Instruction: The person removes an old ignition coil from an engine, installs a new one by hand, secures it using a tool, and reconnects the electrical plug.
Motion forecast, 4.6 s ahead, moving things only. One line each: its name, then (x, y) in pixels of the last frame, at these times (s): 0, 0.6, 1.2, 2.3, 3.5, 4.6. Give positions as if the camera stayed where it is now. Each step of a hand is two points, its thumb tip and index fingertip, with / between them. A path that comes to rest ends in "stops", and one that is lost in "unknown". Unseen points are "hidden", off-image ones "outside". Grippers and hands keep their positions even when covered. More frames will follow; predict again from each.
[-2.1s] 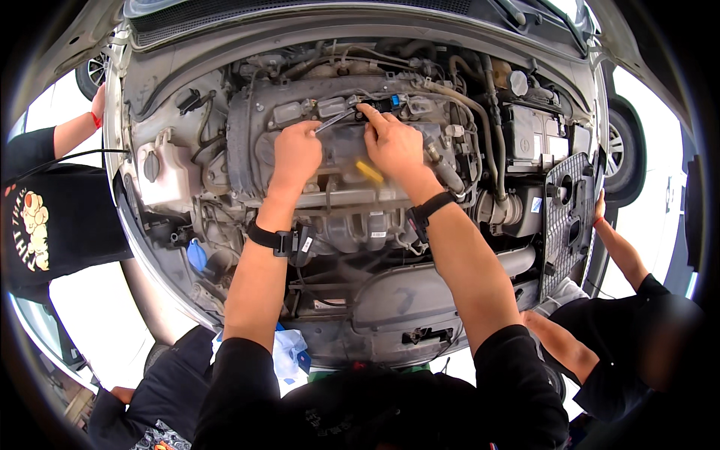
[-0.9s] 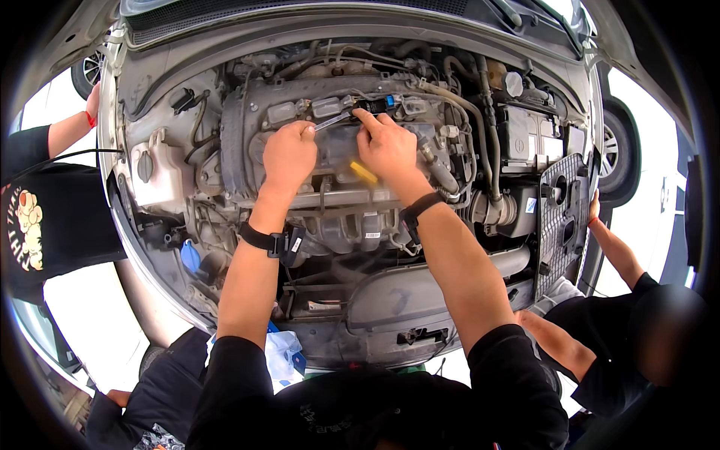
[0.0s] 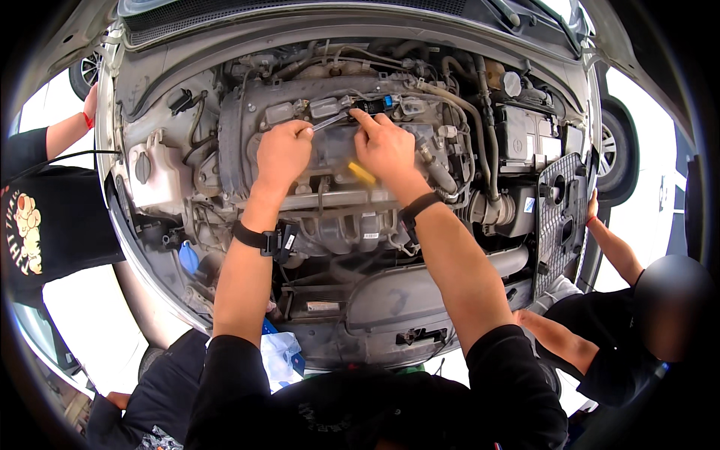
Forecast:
left hand: (309, 130)/(307, 128) (299, 120)/(303, 117) (303, 124)/(303, 120) (316, 142)/(315, 136) (298, 121)/(302, 116) (311, 139)/(311, 130)

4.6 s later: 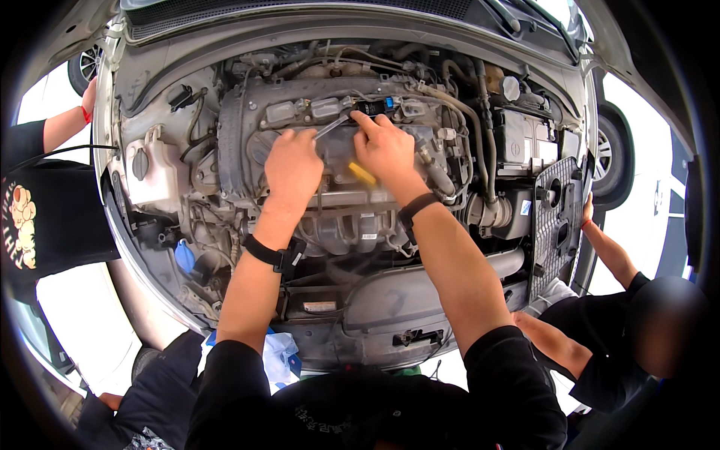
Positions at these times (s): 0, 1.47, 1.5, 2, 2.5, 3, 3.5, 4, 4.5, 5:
silver ratchet wrench: (323, 132) (318, 121) (318, 121) (330, 137) (320, 126) (317, 119) (324, 132) (323, 130) (317, 120) (336, 144)
left hand: (312, 139)/(312, 130) (302, 125)/(304, 120) (303, 127)/(305, 122) (324, 154)/(322, 142) (307, 137)/(308, 130) (299, 124)/(300, 118) (310, 146)/(312, 136) (310, 142)/(309, 134) (296, 125)/(299, 119) (329, 162)/(325, 150)

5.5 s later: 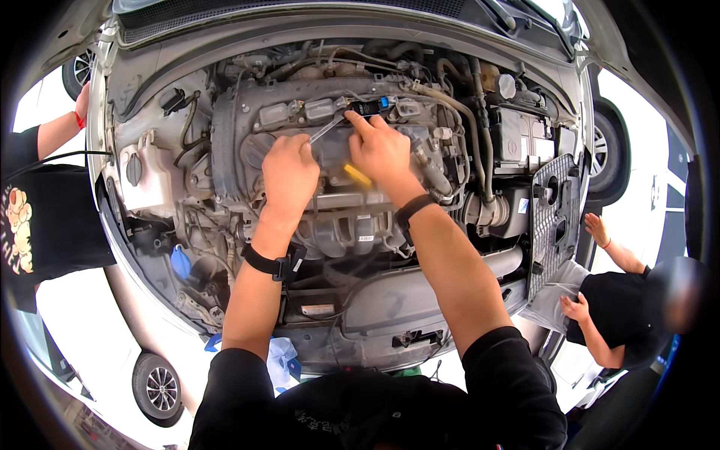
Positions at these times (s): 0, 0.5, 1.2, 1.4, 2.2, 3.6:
left hand: (306, 146)/(306, 138) (292, 132)/(296, 125) (301, 145)/(303, 134) (287, 128)/(293, 120) (288, 131)/(293, 121) (295, 140)/(298, 129)

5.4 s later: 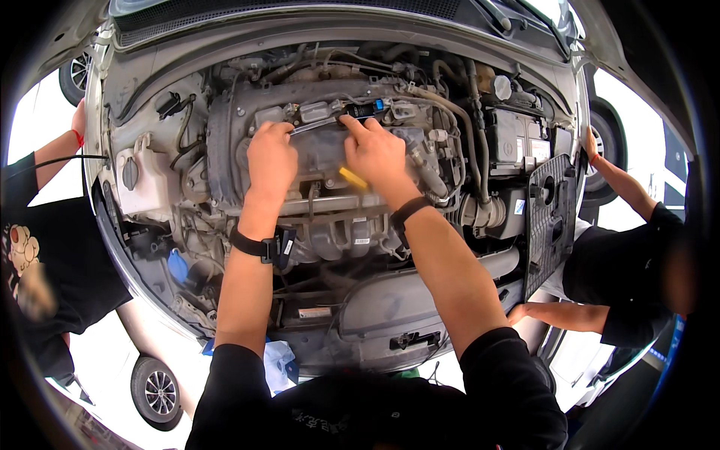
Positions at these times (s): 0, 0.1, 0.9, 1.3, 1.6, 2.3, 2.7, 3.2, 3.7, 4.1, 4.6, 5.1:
silver ratchet wrench: (309, 126) (310, 125) (308, 122) (316, 139) (324, 143) (329, 147) (309, 124) (312, 124) (311, 128) (319, 135) (310, 125) (337, 149)
left hand: (287, 137)/(289, 126) (287, 137)/(289, 126) (282, 132)/(291, 119) (303, 157)/(305, 143) (315, 164)/(313, 150) (321, 169)/(320, 160) (283, 129)/(287, 123) (290, 134)/(294, 126) (288, 140)/(291, 130) (302, 152)/(303, 143) (286, 135)/(291, 127) (336, 176)/(330, 160)

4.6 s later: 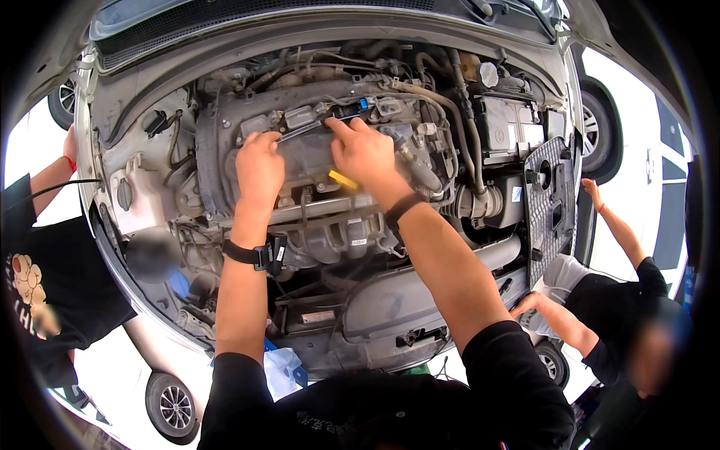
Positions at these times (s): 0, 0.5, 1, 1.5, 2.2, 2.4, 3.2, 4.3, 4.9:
silver ratchet wrench: (296, 132) (324, 154) (313, 149) (296, 129) (295, 132) (294, 130) (297, 134) (302, 144) (298, 134)
left hand: (273, 144)/(277, 135) (326, 180)/(318, 165) (304, 171)/(301, 158) (273, 140)/(275, 132) (275, 145)/(278, 136) (272, 139)/(276, 131) (276, 147)/(280, 137) (290, 166)/(293, 151) (278, 150)/(283, 141)

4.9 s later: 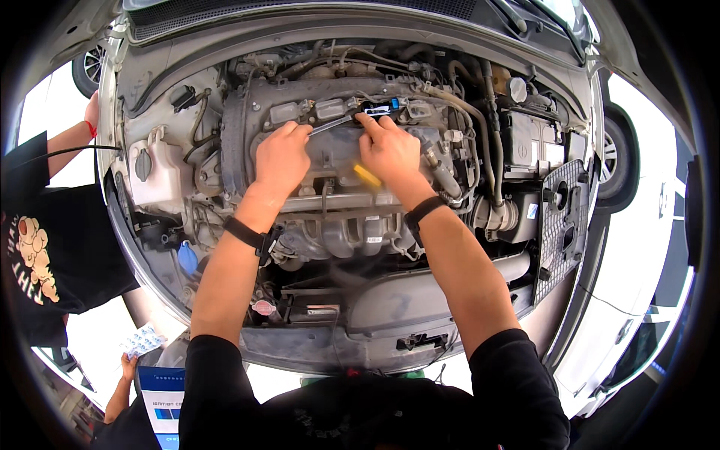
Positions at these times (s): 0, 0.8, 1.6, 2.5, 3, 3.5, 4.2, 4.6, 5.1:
silver ratchet wrench: (325, 126) (335, 142) (330, 139) (329, 134) (333, 139) (331, 138) (344, 147) stops
left hand: (303, 140)/(309, 131) (328, 164)/(328, 149) (314, 156)/(322, 143) (311, 152)/(315, 143) (323, 157)/(323, 144) (319, 154)/(320, 144) (340, 166)/(331, 151) (337, 173)/(334, 162) (336, 172)/(332, 166)

